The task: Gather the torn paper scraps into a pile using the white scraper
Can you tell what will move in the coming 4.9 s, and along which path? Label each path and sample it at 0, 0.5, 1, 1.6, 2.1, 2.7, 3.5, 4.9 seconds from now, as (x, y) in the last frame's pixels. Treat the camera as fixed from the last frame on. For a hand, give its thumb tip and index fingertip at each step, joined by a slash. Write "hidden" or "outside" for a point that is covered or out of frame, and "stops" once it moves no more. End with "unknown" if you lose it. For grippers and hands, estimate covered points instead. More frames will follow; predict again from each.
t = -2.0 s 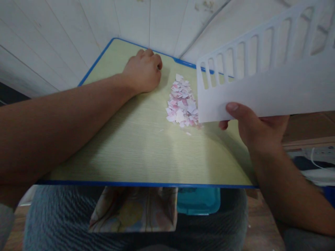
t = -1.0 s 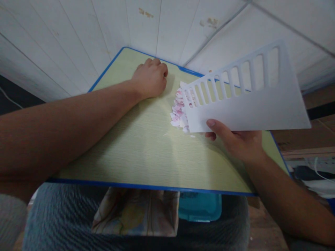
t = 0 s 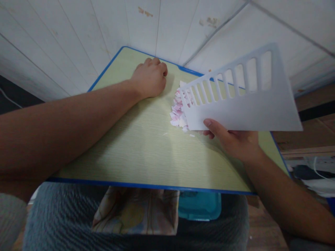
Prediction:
white slotted plastic scraper: (243, 99) (230, 113) (236, 104) (234, 105) (230, 109) (236, 104) (226, 104) (231, 103)
right hand: (201, 120)/(209, 134) (190, 139)/(201, 150) (192, 128)/(202, 142) (189, 132)/(198, 147) (188, 137)/(196, 148) (193, 128)/(200, 142) (205, 129)/(209, 120) (201, 134)/(210, 137)

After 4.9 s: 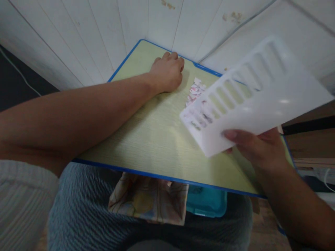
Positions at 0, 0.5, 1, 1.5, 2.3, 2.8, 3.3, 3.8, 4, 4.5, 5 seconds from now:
white slotted plastic scraper: (251, 101) (255, 97) (269, 94) (266, 95) (260, 101) (252, 102) (250, 100) (250, 102) (243, 107) (240, 110) (250, 100)
right hand: (216, 131)/(223, 135) (217, 117)/(223, 130) (220, 115)/(221, 133) (218, 119)/(223, 134) (217, 122)/(223, 135) (213, 125)/(220, 138) (212, 123)/(220, 137) (208, 128)/(218, 143) (206, 133)/(219, 146) (208, 139)/(217, 151) (210, 129)/(217, 144)

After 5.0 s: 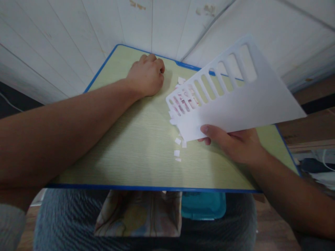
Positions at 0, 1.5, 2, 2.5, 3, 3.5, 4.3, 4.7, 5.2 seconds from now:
white slotted plastic scraper: (233, 96) (208, 134) (216, 120) (211, 122) (202, 133) (234, 99) (229, 101) (234, 93) (228, 103)
right hand: (197, 131)/(206, 146) (189, 170)/(187, 170) (194, 156)/(205, 167) (189, 160)/(202, 174) (185, 172)/(186, 178) (195, 131)/(204, 146) (199, 130)/(210, 139) (197, 120)/(211, 136) (200, 128)/(213, 135)

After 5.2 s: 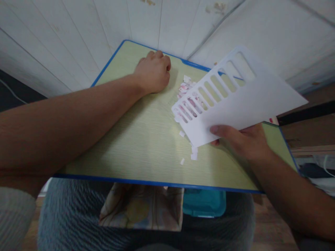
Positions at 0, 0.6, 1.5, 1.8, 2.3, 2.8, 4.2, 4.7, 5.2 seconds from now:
white slotted plastic scraper: (234, 102) (239, 92) (258, 89) (251, 92) (231, 108) (209, 123) (203, 141) (213, 118) (207, 122)
right hand: (205, 126)/(217, 134) (200, 117)/(205, 132) (214, 117)/(225, 127) (210, 121)/(223, 130) (203, 139)/(214, 144) (203, 156)/(211, 155) (216, 175)/(219, 174) (201, 159)/(212, 160) (199, 159)/(216, 162)

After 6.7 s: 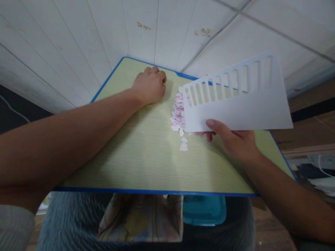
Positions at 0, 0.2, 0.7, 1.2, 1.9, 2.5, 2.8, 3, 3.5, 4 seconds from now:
white slotted plastic scraper: (238, 102) (233, 102) (233, 105) (227, 111) (232, 108) (226, 117) (224, 119) (227, 118) (231, 114) (233, 114)
left hand: (167, 89)/(169, 84) (163, 87)/(166, 84) (161, 85)/(165, 83) (160, 84)/(164, 83) (161, 85)/(166, 84) (160, 84)/(166, 83) (162, 85)/(167, 84) stops
right hand: (201, 121)/(206, 136) (199, 122)/(208, 140) (201, 127)/(210, 140) (198, 133)/(204, 146) (198, 136)/(206, 150) (197, 145)/(201, 158) (196, 147)/(204, 160) (196, 147)/(205, 155) (197, 146)/(205, 152) (198, 147)/(198, 149)

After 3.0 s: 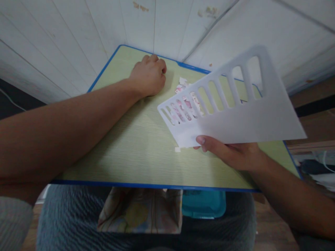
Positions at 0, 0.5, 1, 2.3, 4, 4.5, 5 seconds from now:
white slotted plastic scraper: (231, 110) (236, 106) (238, 106) (235, 109) (233, 110) (233, 110) (248, 88)
pile of torn pink and white paper scraps: (184, 105) (183, 105) (184, 104) (192, 108) (192, 109) (192, 109) (186, 107)
left hand: (162, 76)/(168, 76) (162, 76)/(168, 76) (163, 75)/(169, 77) (189, 126)/(193, 103) (187, 125)/(198, 107) (190, 130)/(198, 109) (185, 124)/(199, 96)
right hand: (197, 141)/(206, 149) (198, 140)/(206, 147) (199, 141)/(199, 143) (198, 142)/(210, 142) (197, 139)/(205, 140) (198, 139)/(206, 138) (212, 120)/(216, 126)

